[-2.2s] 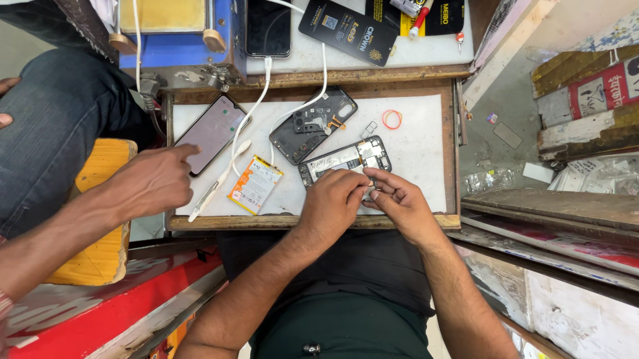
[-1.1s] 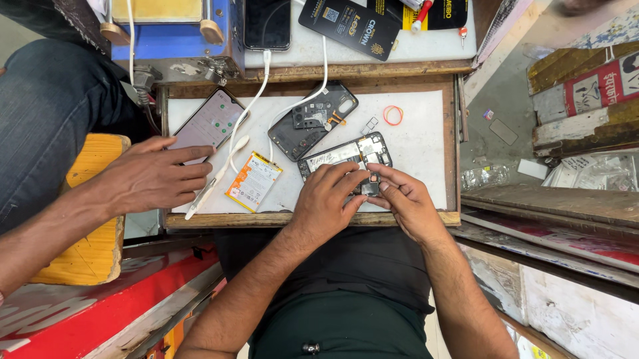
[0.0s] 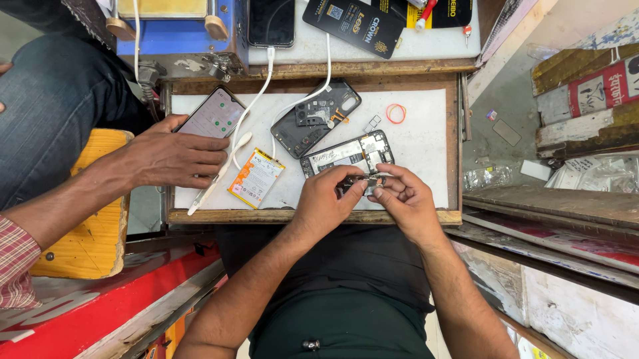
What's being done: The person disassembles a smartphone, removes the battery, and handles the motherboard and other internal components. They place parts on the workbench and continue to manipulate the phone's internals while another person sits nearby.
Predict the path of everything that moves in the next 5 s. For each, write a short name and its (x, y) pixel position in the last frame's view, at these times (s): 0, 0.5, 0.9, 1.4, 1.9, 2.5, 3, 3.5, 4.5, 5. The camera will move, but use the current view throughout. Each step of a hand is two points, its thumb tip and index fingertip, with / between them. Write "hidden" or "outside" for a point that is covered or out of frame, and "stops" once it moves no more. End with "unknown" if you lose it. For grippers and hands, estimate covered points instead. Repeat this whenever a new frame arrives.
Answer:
opened smartphone chassis: (347, 158) (347, 158) (347, 158) (347, 158) (347, 158) (347, 158) (347, 158) (347, 158) (364, 156) (356, 161)
small phone motherboard: (365, 184) (366, 183) (366, 184) (369, 181) (365, 182) (367, 182) (368, 180) (369, 209) (380, 153) (374, 153)
left hand: (362, 185)/(359, 171) (369, 185)/(365, 175) (369, 185)/(368, 176) (365, 177)/(363, 174) (367, 184)/(366, 178) (366, 179)/(365, 172) (367, 182)/(364, 177) (365, 246)/(378, 190) (382, 174)/(373, 128) (362, 168)/(358, 132)
right hand: (378, 191)/(377, 166) (377, 189)/(376, 173) (379, 185)/(377, 177) (370, 194)/(377, 162) (369, 194)/(373, 184) (372, 195)/(379, 176) (375, 192)/(380, 175) (384, 203)/(379, 202) (399, 166)/(395, 156) (391, 170)/(391, 155)

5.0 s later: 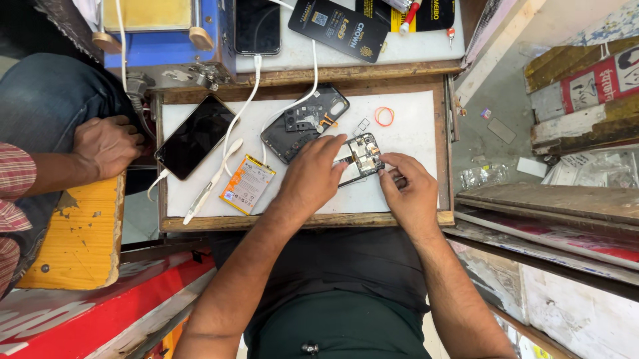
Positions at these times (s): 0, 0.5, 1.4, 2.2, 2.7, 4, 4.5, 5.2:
opened smartphone chassis: (347, 165) (347, 170) (351, 166) (356, 172) (364, 178) (361, 188) stops
small phone motherboard: (365, 156) (367, 161) (345, 136) (351, 142) (360, 149) (362, 160) stops
left hand: (355, 171)/(349, 135) (343, 171)/(343, 142) (336, 145)/(329, 121) (337, 153)/(333, 121) (341, 152)/(346, 130) (345, 159)/(353, 140) (357, 169)/(354, 131) (356, 168)/(352, 135)
right hand: (383, 172)/(382, 157) (388, 169)/(396, 146) (366, 156)/(370, 123) (372, 158)/(372, 126) (382, 158)/(381, 131) (381, 163)/(378, 140) (379, 159)/(383, 128) (375, 160)/(378, 128)

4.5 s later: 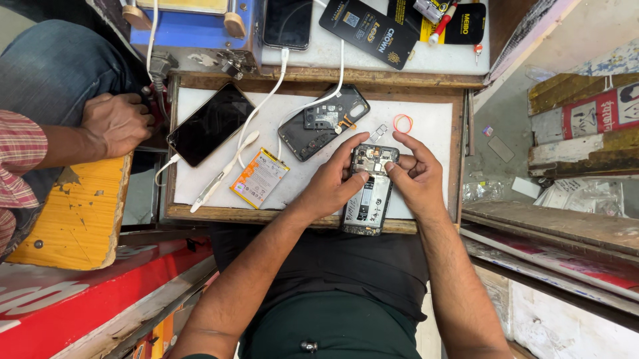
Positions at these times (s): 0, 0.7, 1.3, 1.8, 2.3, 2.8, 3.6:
opened smartphone chassis: (369, 189) (367, 191) (368, 191) (369, 191) (367, 188) (361, 181) (358, 177)
small phone motherboard: (374, 161) (371, 161) (371, 162) (372, 163) (371, 160) (359, 147) (358, 144)
left hand: (368, 174)/(369, 136) (367, 172)/(365, 139) (367, 173)/(366, 139) (369, 174)/(368, 141) (373, 172)/(370, 154) (363, 157)/(361, 145) (363, 154)/(362, 141)
right hand: (389, 166)/(396, 135) (385, 166)/(391, 135) (385, 167)/(390, 136) (385, 167)/(389, 137) (389, 164)/(398, 131) (384, 221)/(382, 208) (378, 175)/(378, 158)

